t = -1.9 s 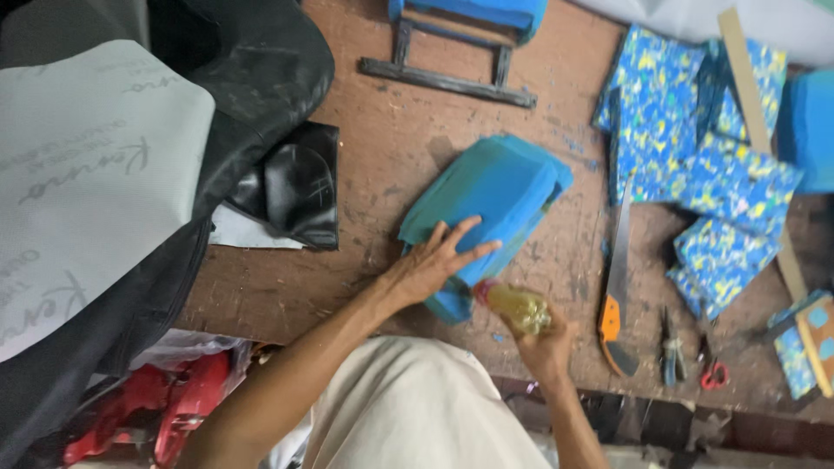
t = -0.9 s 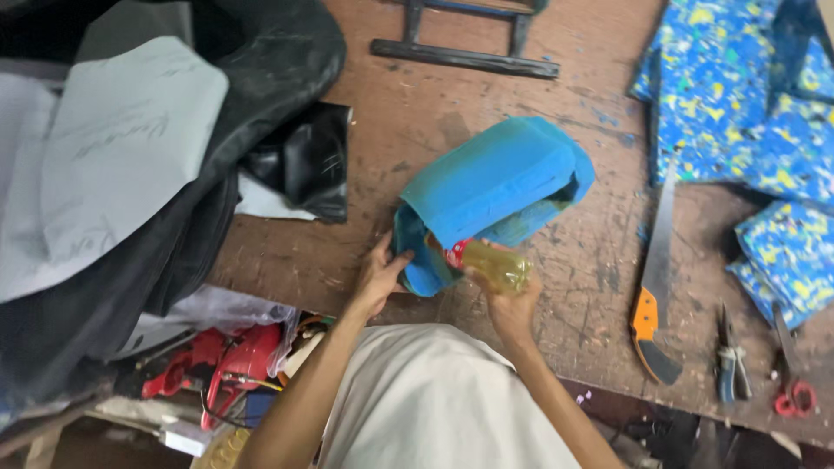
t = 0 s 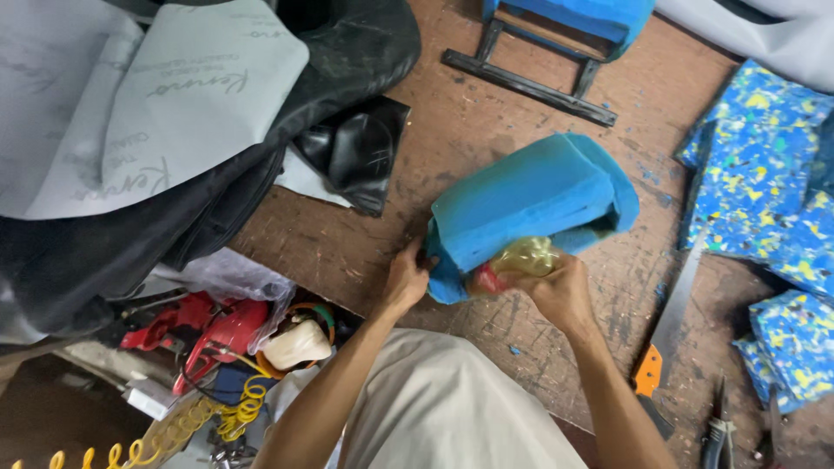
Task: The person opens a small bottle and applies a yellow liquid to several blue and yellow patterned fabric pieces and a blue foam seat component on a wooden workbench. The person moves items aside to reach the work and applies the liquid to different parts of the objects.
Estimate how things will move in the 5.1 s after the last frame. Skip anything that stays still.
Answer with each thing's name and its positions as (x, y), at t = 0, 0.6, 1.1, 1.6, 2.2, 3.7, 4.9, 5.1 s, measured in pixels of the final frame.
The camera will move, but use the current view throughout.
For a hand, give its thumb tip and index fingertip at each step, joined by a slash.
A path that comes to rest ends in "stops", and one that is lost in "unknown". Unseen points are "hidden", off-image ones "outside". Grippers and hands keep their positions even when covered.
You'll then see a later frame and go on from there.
hollow blue foam seat component: (528, 212) (538, 224) (512, 214) (513, 214) (488, 199) (499, 251) (477, 240) (467, 232)
plastic bottle of yellow liquid with red label: (517, 264) (526, 288) (488, 292) (501, 292) (520, 284) (573, 274) (544, 266) (531, 262)
left hand: (437, 257)/(427, 231) (504, 269)/(519, 224) (477, 169)/(504, 137) (489, 189)/(497, 134) (471, 200)/(459, 161) (458, 220)/(459, 189) (487, 207)/(490, 203) (492, 202)/(489, 196)
right hand: (505, 270)/(508, 250) (500, 295)/(512, 275) (470, 297)/(490, 274) (482, 301)/(507, 275) (498, 290)/(532, 270) (552, 266)/(581, 257) (529, 265)/(557, 250) (522, 267)/(547, 248)

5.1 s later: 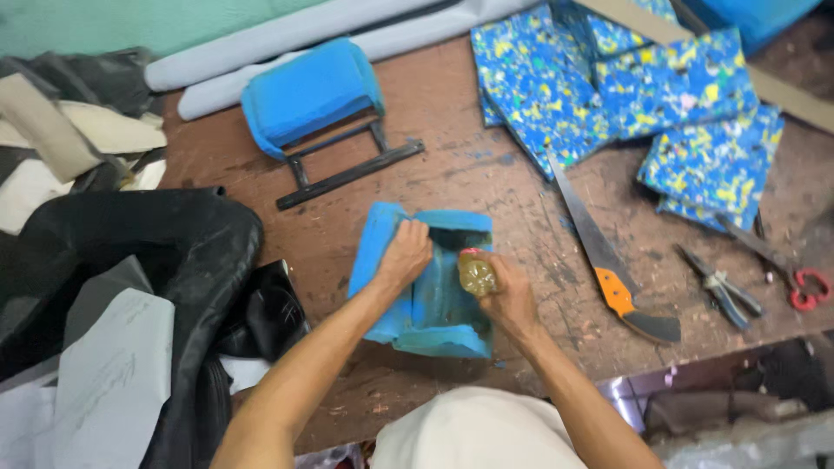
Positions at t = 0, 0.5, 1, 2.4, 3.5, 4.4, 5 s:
hollow blue foam seat component: (426, 283) (416, 289) (412, 286) (415, 277) (426, 290) (438, 291) (452, 281)
plastic bottle of yellow liquid with red label: (476, 272) (469, 280) (469, 279) (510, 247) (520, 238) (520, 328) (550, 305)
left hand: (423, 246)/(418, 244) (411, 254)/(414, 247) (410, 251)/(414, 239) (419, 256)/(419, 224) (382, 253)/(374, 238) (432, 367)/(403, 319) (465, 353)/(406, 318)
right hand: (474, 280)/(475, 254) (472, 292)/(470, 263) (468, 290)/(470, 263) (492, 256)/(510, 234) (510, 246)/(519, 232) (508, 344)/(516, 302) (541, 326)/(546, 291)

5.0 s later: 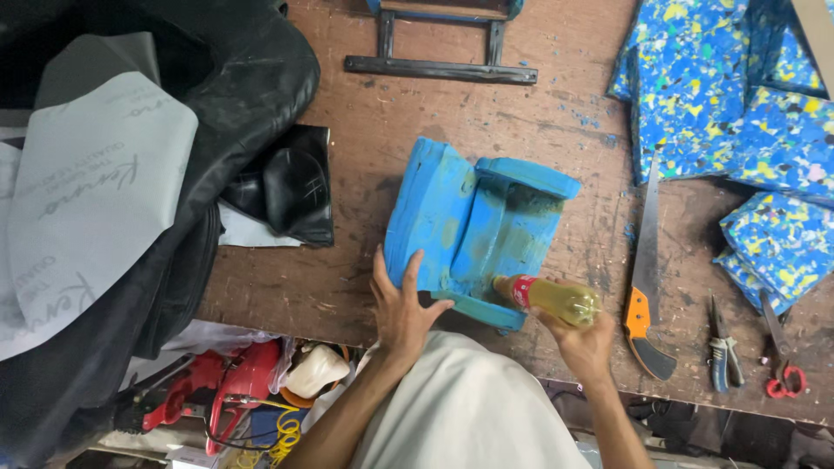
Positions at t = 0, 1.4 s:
hollow blue foam seat component: (476, 234) (504, 223)
plastic bottle of yellow liquid with red label: (554, 298) (517, 210)
left hand: (453, 304)/(417, 249) (475, 290)/(459, 239)
right hand: (535, 312)/(556, 284) (510, 228)/(504, 201)

